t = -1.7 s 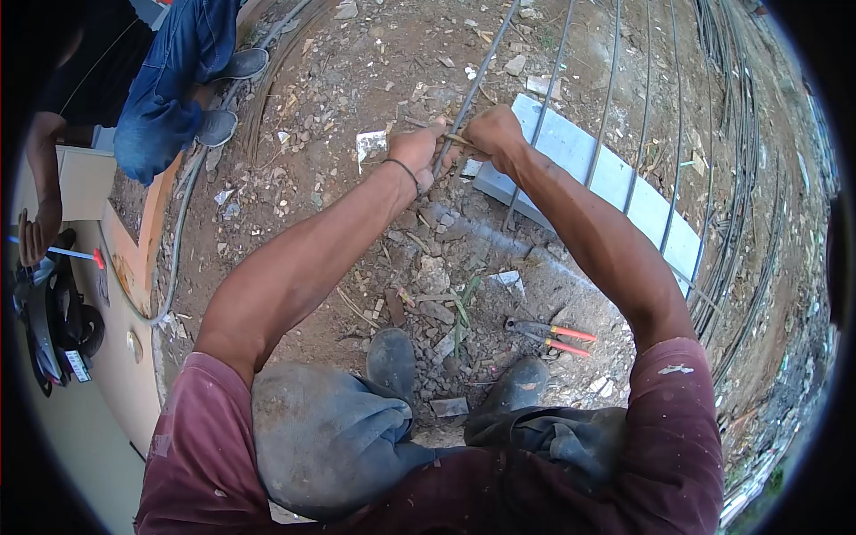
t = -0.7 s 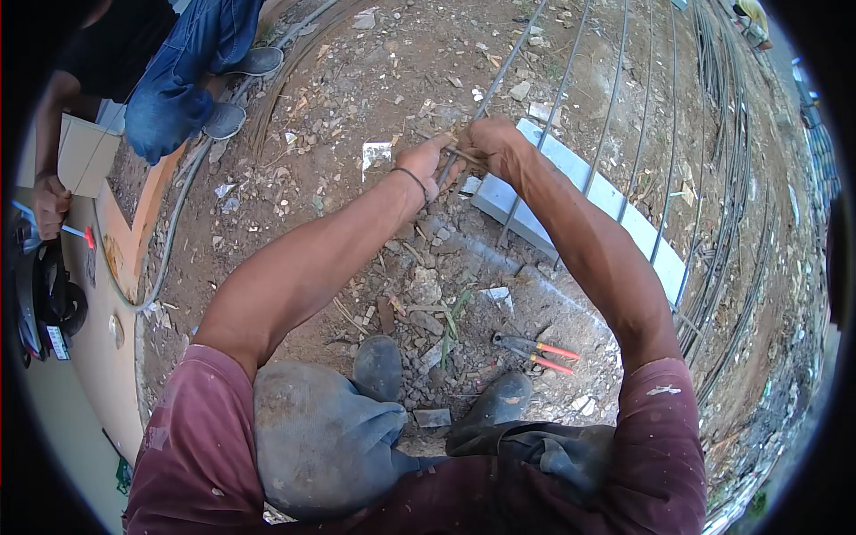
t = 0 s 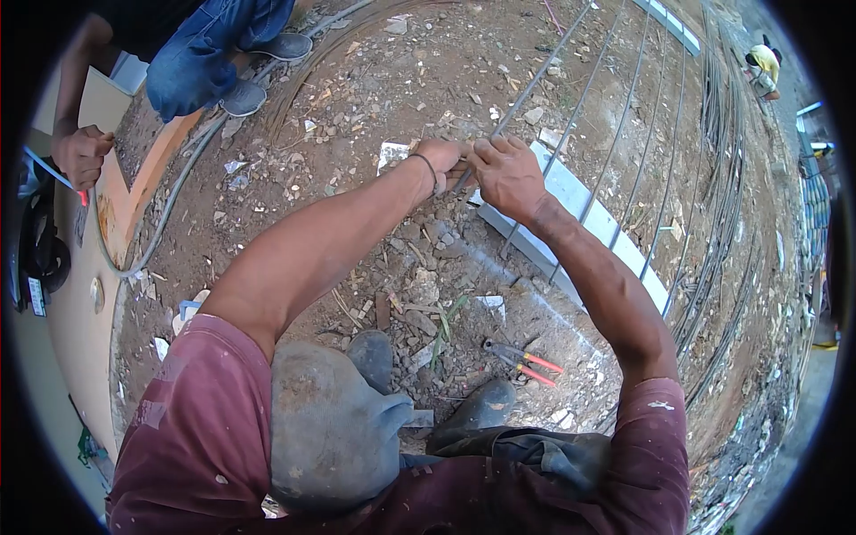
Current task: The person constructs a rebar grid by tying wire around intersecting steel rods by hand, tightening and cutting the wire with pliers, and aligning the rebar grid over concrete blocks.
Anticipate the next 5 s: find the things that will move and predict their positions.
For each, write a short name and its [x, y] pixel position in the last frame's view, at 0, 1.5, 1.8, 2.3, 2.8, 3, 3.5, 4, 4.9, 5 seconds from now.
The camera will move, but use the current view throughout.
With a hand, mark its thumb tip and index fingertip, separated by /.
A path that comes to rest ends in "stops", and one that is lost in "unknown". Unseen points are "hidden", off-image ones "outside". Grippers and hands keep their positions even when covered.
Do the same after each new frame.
pliers with red and yellow handles: [522, 361] [522, 361] [522, 361] [522, 361] [522, 361] [522, 361] [521, 356] [576, 239] [513, 137] [513, 136]
short rusty rebar crosspiece: hidden [552, 222] [545, 216] [558, 225] [569, 238] [588, 259] [571, 243] [563, 240] [546, 224] [546, 223]
thin tie wire: hidden [475, 153] [474, 155] [480, 150] [499, 153] [494, 154] [481, 159] [467, 163] stops
left hand: [471, 142]/[473, 151] [470, 139]/[475, 152] [470, 142]/[472, 152] [473, 139]/[474, 153] [468, 140]/[470, 152] [466, 138]/[467, 150] [466, 139]/[467, 150] [467, 147]/[464, 164] stops
right hand: [482, 167]/[475, 159] [478, 150]/[489, 149] [480, 146]/[491, 152] [481, 144]/[484, 153] [516, 166]/[533, 179] [559, 308]/[570, 311] [543, 370]/[540, 354] [602, 242]/[584, 215] [545, 123]/[511, 101] [543, 122]/[510, 100]

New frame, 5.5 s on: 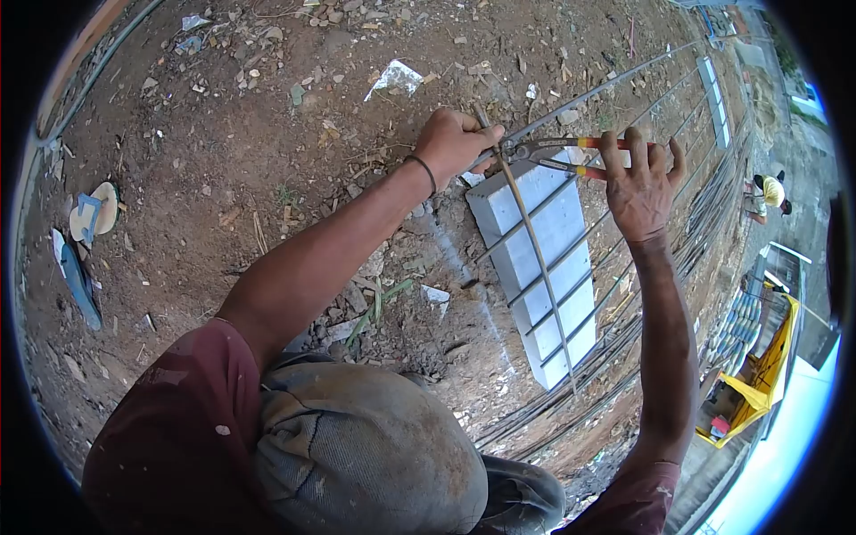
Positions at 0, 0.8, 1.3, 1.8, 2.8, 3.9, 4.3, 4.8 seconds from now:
pliers with red and yellow handles: [575, 155] [590, 175] [588, 149] [579, 167] [556, 159] [549, 162] [552, 170] [531, 252]
short rusty rebar crosspiece: [538, 246] [554, 272] [548, 274] [544, 271] [545, 276] stops
left hand: [501, 128]/[492, 146] [513, 119]/[504, 146] [511, 119]/[497, 151] [505, 126]/[494, 151] [492, 119]/[482, 148] [419, 142]/[431, 149] [383, 176]/[398, 180] [362, 212]/[375, 217]
right hand: [617, 158]/[608, 126] [614, 204]/[631, 217] [616, 163]/[616, 134] [598, 194]/[609, 188] [602, 183]/[611, 160] [585, 181]/[594, 170] [577, 202]/[594, 197] [514, 288]/[518, 280]

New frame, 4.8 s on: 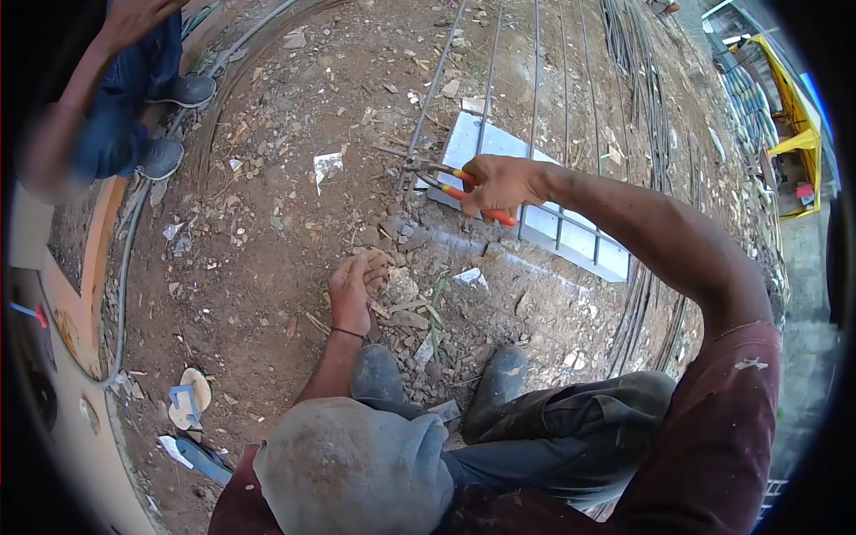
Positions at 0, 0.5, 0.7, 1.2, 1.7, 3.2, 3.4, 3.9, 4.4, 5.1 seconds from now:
pliers with red and yellow handles: [460, 185] [561, 341] [563, 347] [572, 348] stops
short rusty rebar crosspiece: [539, 207] [539, 207] [539, 207] [548, 215] [558, 219] [545, 217] [542, 216] [540, 215] stops
long steel rebar rod: [492, 60] [492, 60] [492, 60] [506, 40] [493, 61] [491, 63] [497, 48] [496, 44] [493, 41] [471, 80]
long steel rebar rod: [536, 74] [536, 74] [536, 74] [536, 74] [536, 74] [536, 74] [536, 74] [536, 74] [536, 74] [525, 100]
long steel rebar rod: hidden [645, 139] [645, 139] [645, 139] [645, 139] [654, 170] [659, 146] [658, 141] [649, 167] [649, 167]
left hand: [362, 254]/[374, 252] [459, 230]/[445, 239] [493, 192]/[466, 212] [479, 167]/[469, 205] [481, 171]/[468, 204] [485, 167]/[469, 207] [479, 166]/[466, 207] [464, 159]/[459, 205] [464, 160]/[455, 203] [472, 160]/[459, 202]
right hand: [470, 213]/[476, 209] [576, 351]/[579, 341] [568, 348]/[580, 334] [579, 243]/[582, 253] [605, 260]/[612, 262] [630, 245]/[633, 242] [622, 244]/[624, 243] [612, 238]/[618, 239] [614, 244]/[620, 244] [523, 221]/[522, 236]

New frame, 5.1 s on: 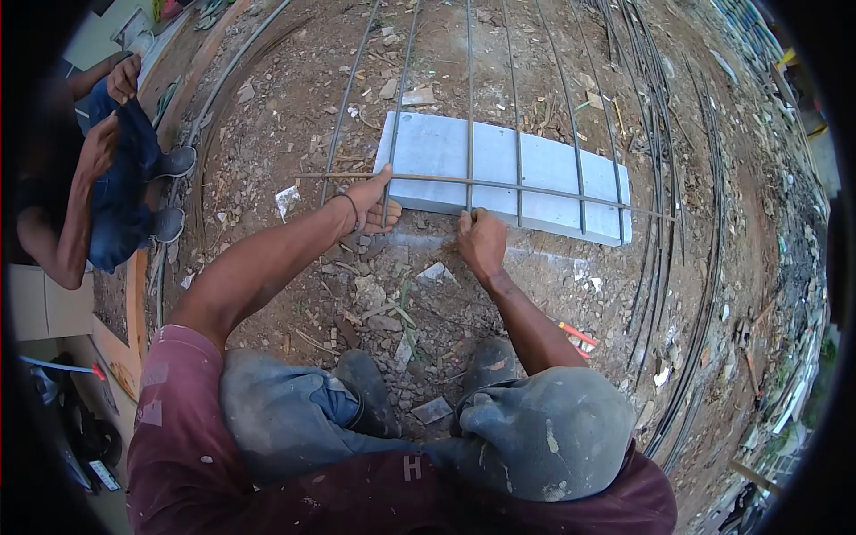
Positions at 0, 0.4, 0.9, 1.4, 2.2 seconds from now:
long steel rebar rod: [404, 74] [407, 67] [404, 79] [416, 21] [419, 14]
long steel rebar rod: [469, 74] [470, 71] [464, 80] [468, 23] [475, 18]
right hand: [462, 206]/[470, 221] [463, 208]/[464, 225] [453, 207]/[452, 223] stops

